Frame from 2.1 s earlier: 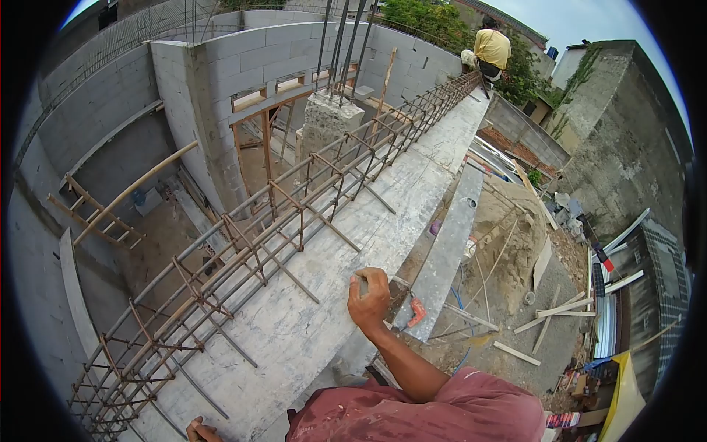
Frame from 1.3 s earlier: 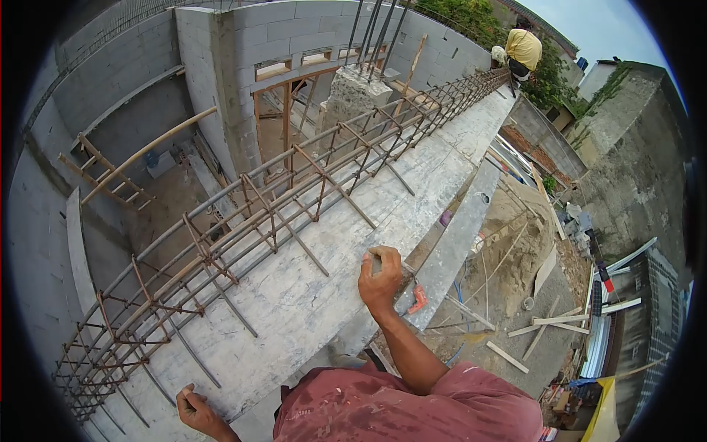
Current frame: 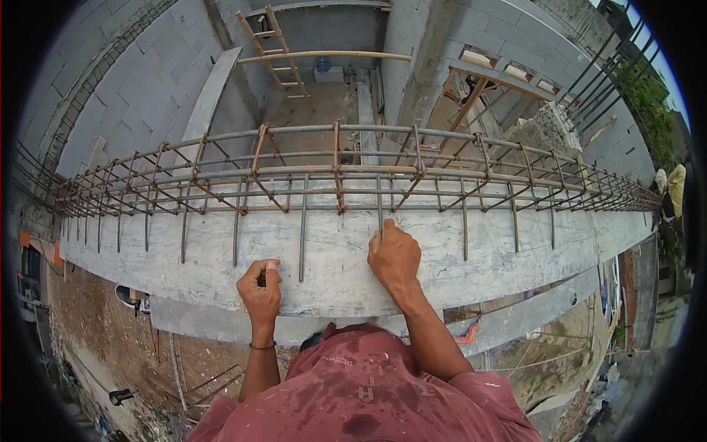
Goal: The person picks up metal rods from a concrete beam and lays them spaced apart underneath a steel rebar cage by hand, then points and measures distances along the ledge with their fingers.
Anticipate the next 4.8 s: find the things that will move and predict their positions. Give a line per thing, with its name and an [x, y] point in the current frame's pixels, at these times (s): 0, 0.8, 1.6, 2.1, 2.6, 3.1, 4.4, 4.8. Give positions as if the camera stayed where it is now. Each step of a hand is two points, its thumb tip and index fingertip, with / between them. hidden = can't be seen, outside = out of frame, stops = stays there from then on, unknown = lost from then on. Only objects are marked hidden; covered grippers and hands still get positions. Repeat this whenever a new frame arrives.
short steel rod: [380, 212] [392, 206] [395, 231] [395, 231] [395, 231] [395, 231] [395, 231] hidden
left hand: [271, 261]/[275, 262] [289, 267]/[285, 258] [280, 261]/[281, 257] [277, 260]/[284, 255] [360, 252]/[369, 256] [521, 296]/[521, 296] [588, 190]/[596, 185] [589, 190]/[598, 189]
right hand: [378, 232]/[386, 228] [390, 234]/[398, 231] [429, 248]/[435, 257] [456, 350]/[453, 352] [379, 393]/[376, 396] [445, 369]/[442, 369] [468, 356]/[466, 357] [497, 360]/[493, 362]

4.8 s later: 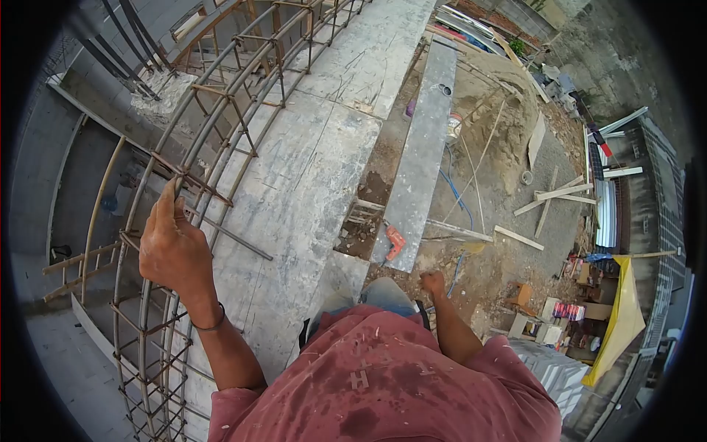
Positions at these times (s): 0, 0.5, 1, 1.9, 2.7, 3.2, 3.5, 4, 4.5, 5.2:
short steel rod: hidden hidden outside outside outside outside outside outside outside [474, 100]
short steel rod: hidden hidden outside outside outside outside outside outside outside [471, 95]
left hand: [174, 205]/[176, 178] [173, 202]/[167, 182] [172, 199]/[165, 198] [166, 206]/[154, 213] [179, 202]/[152, 218] [422, 18]/[410, 5] [437, 32]/[426, 21] [474, 83]/[467, 89] unknown
right hand: [421, 273]/[421, 276] [434, 284]/[434, 287] [442, 206]/[444, 209] [473, 160]/[474, 162] [471, 95]/[471, 98] [468, 9]/[467, 11] outside outside unknown

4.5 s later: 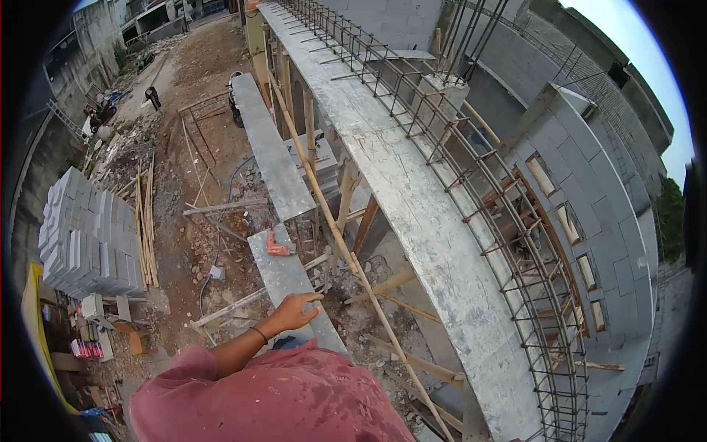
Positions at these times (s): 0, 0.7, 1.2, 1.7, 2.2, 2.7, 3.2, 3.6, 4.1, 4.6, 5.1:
short steel rod: [483, 389] [304, 240] [209, 245] [211, 256] [229, 176] [230, 170] [266, 89] [340, 89] [370, 98] stops
short steel rod: [489, 391] [309, 233] [400, 137] [398, 152] [400, 154] [394, 154] [391, 154] [395, 160] [396, 158] [397, 156] [398, 113]

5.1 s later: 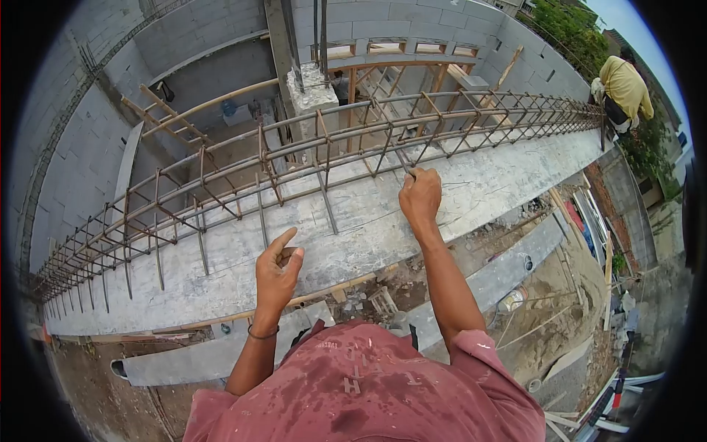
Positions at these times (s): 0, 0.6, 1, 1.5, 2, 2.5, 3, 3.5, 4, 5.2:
short steel rod: [407, 165] [395, 168] [395, 172] [397, 170] [395, 173] [400, 186] stops
left hand: [301, 248]/[293, 228] [252, 282]/[251, 268] [258, 286]/[257, 271] [262, 288]/[261, 274] [264, 292]/[263, 279] [262, 295]/[258, 282] [283, 299]/[274, 277] [216, 311]/[203, 296] [167, 325]/[160, 319] [102, 339]/[100, 333]
right hand: [409, 175]/[412, 171] [402, 179]/[402, 177] [404, 183]/[403, 180] [400, 182]/[406, 181] [405, 184]/[412, 178] [381, 240]/[380, 220] [339, 247]/[339, 242] [340, 239]/[342, 238] stops

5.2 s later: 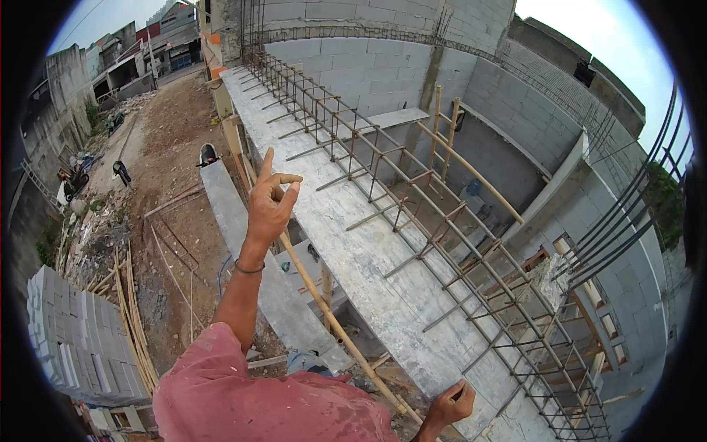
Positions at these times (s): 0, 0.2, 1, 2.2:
left hand: [295, 182]/[298, 177] [287, 170]/[289, 166] [279, 157]/[280, 155] [251, 156]/[250, 162]

